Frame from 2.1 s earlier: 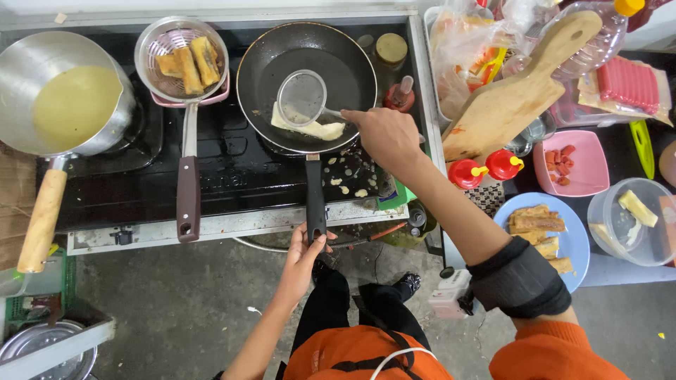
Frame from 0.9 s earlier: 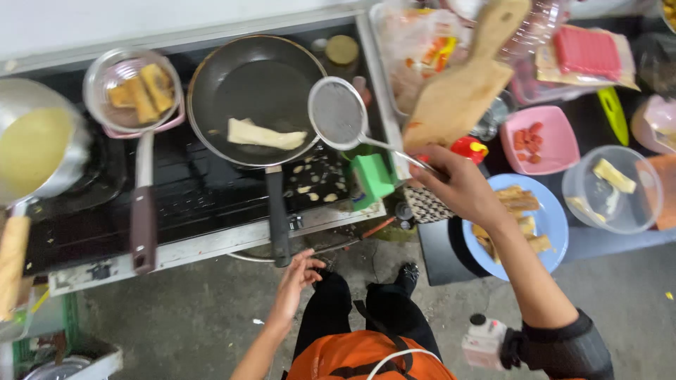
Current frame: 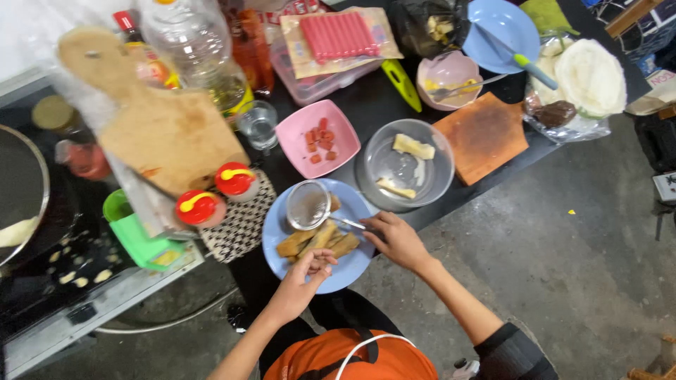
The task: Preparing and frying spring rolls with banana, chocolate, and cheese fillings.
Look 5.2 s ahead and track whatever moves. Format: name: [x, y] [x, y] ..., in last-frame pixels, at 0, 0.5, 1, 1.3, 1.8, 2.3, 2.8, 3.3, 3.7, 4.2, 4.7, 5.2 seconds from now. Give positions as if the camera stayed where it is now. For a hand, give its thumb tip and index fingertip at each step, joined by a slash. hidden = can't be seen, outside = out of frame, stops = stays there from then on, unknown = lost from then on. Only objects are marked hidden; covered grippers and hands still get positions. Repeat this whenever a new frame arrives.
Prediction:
uncooked spring roll: [413, 147] [413, 147] [403, 134] [397, 135] [390, 153] [281, 235] [95, 312] outside outside [18, 193] [53, 201] [39, 204]
left hand: [329, 270]/[331, 255] [379, 207]/[372, 189] [390, 202]/[385, 187] [388, 202]/[384, 188] [374, 193]/[352, 173] [279, 239]/[288, 226] [134, 295]/[156, 285] [7, 306]/[40, 280] [28, 304]/[56, 283] outside outside/[18, 369] outside/[17, 370]
right hand: [365, 236]/[362, 221] [412, 167]/[410, 170] [400, 146]/[401, 148] [396, 145]/[399, 144] [402, 164]/[397, 164] [315, 237]/[304, 213] [181, 289]/[174, 271] [79, 283]/[77, 262] [73, 284]/[72, 272] [72, 187]/[68, 173] [91, 190]/[92, 185] [67, 178]/[69, 185]

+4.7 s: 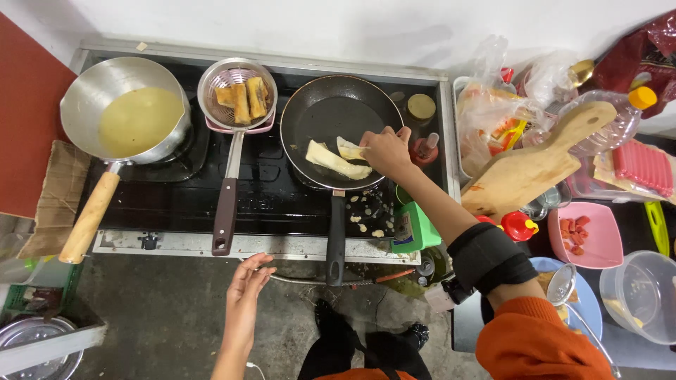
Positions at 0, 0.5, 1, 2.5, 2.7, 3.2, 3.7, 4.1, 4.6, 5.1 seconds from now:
left hand: [261, 268]/[269, 257] [261, 270]/[268, 258] [300, 272]/[296, 255] outside outside outside outside outside outside outside
right hand: [363, 153]/[364, 149] [370, 140]/[365, 144] [426, 209]/[422, 191] outside outside outside outside outside outside outside

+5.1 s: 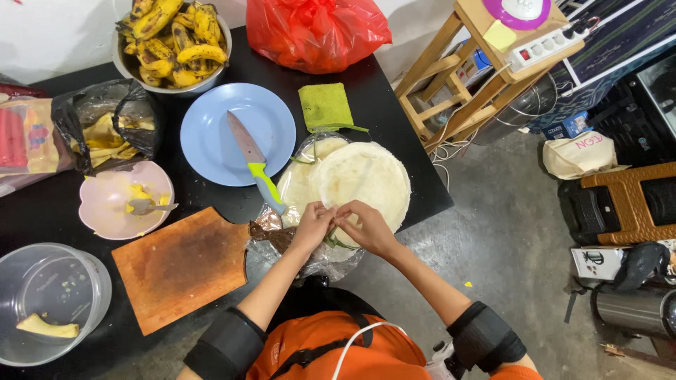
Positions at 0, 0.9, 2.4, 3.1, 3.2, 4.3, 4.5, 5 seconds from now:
left hand: [335, 207]/[322, 202] [334, 206]/[336, 205] [348, 216]/[352, 196] [351, 190]/[343, 180] [347, 187]/[348, 183] stops
right hand: [337, 222]/[339, 215] [342, 211]/[341, 208] [356, 185]/[366, 171] [347, 200]/[349, 195] [345, 201]/[346, 195] [358, 191]/[356, 189] stops

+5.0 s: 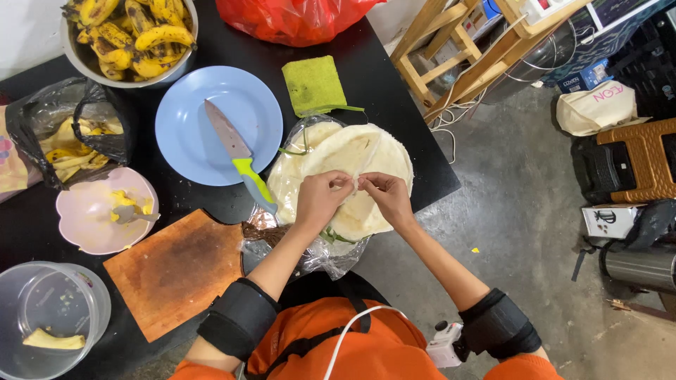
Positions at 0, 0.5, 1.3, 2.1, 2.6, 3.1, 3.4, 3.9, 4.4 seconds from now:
single round spring roll wrapper: [369, 176] [372, 177] [386, 193] [422, 185] [452, 179] [469, 223] [356, 265] [176, 289] [201, 261]
left hand: [353, 183]/[350, 180] [355, 181]/[333, 163] [372, 198]/[372, 188] [359, 218]/[350, 176] [360, 217]/[352, 177] [381, 238]/[363, 170] [318, 255]/[317, 242] [119, 300]/[125, 285] [165, 313]/[167, 302]
right hand: [363, 182]/[359, 180] [359, 191]/[351, 184] [385, 156]/[381, 160] [428, 153]/[425, 166] [477, 160]/[477, 172] [486, 198]/[475, 208] [387, 256]/[373, 244] [202, 269]/[213, 253] [229, 299]/[210, 291]

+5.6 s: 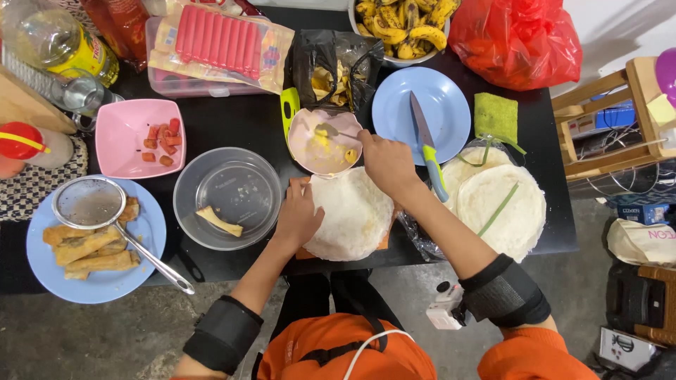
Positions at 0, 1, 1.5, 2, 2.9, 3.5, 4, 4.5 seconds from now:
single round spring roll wrapper: [348, 213] [348, 213] [348, 213] [348, 213] [348, 213] [351, 212] [368, 214] [356, 213]
metal spoon: [340, 134] [333, 150] [388, 210] [363, 221] [382, 205] [374, 219] [374, 229] [380, 218]
dab of yellow margarine: hidden [302, 151] [382, 182] [341, 207] [360, 194] [354, 203] [358, 203] [362, 204]
left hand: [322, 211]/[309, 190] [331, 241]/[315, 200] [316, 179]/[305, 166] [320, 228]/[295, 193] [319, 236]/[306, 205] [320, 221]/[301, 195] [347, 234]/[360, 206] [321, 220]/[325, 192]
right hand: [371, 149]/[367, 143] [372, 157]/[364, 153] [397, 248]/[395, 246] [396, 255]/[387, 236] [407, 224]/[403, 218] [394, 246]/[393, 235] [391, 249]/[382, 240] [408, 245]/[397, 239]

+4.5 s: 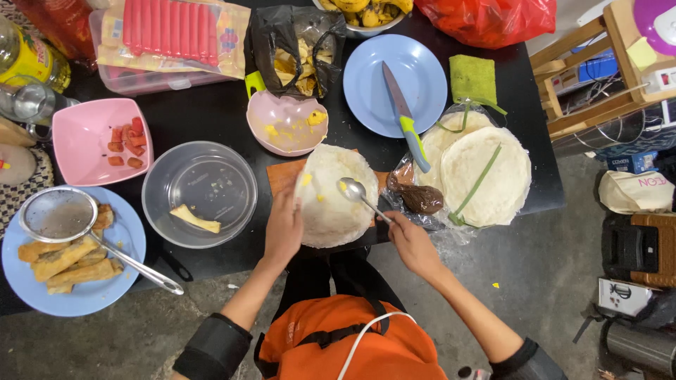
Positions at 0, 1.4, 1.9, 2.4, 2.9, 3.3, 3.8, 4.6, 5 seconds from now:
metal spoon: [363, 199] [351, 205] [347, 184] [344, 202] [347, 204] [351, 190] [331, 178] [334, 211] [328, 208]
dab of yellow margarine: [343, 187] [329, 206] [327, 181] [323, 198] [324, 199] [326, 192] [323, 194] [317, 194] [314, 200]
left hand: [303, 208]/[303, 179] [316, 235]/[284, 192] [318, 234]/[286, 193] [319, 232]/[285, 191] [319, 234]/[281, 190] [320, 235]/[281, 192] [321, 238]/[279, 189] [319, 243]/[276, 188] [320, 244]/[276, 188]
right hand: [393, 224]/[382, 219] [383, 214]/[371, 205] [378, 202]/[364, 188] [378, 222]/[364, 204] [373, 216]/[366, 205] [378, 201]/[366, 191] [356, 189]/[348, 179] [362, 217]/[353, 208] [358, 210]/[348, 203]

